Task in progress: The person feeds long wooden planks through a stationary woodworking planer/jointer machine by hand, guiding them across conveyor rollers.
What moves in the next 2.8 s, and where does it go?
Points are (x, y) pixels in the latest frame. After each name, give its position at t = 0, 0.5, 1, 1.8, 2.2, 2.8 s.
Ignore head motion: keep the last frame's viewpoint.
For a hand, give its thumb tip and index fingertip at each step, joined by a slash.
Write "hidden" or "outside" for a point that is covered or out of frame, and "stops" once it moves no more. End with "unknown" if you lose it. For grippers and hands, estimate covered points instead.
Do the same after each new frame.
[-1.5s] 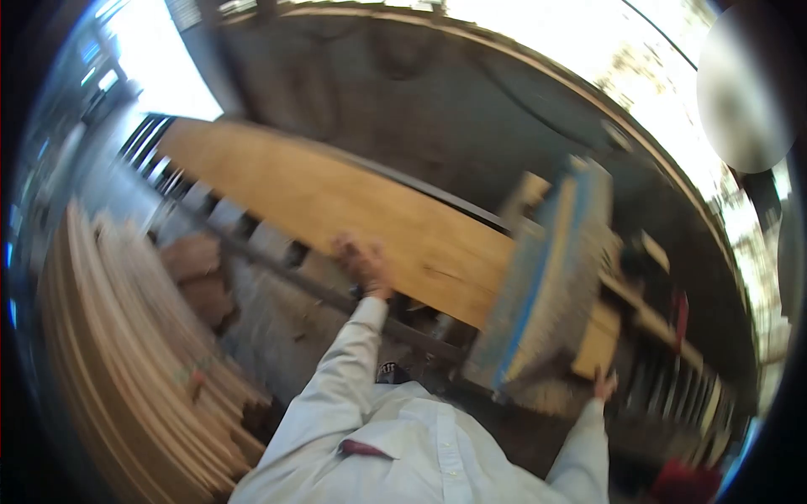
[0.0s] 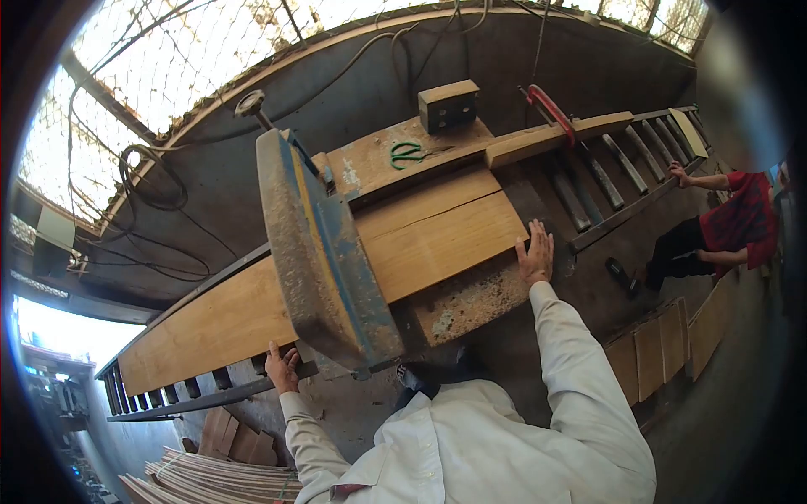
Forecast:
long wooden plank: (233, 318) (218, 333) (211, 343) (235, 320) (231, 324) (221, 328)
short cracked wooden board: hidden hidden hidden (440, 233) (444, 232) (505, 249)
right hand: (520, 238)/(533, 221) (516, 237)/(528, 220) (517, 239)/(528, 224) (515, 261)/(524, 252) (452, 262)/(449, 262) (541, 278)/(537, 272)

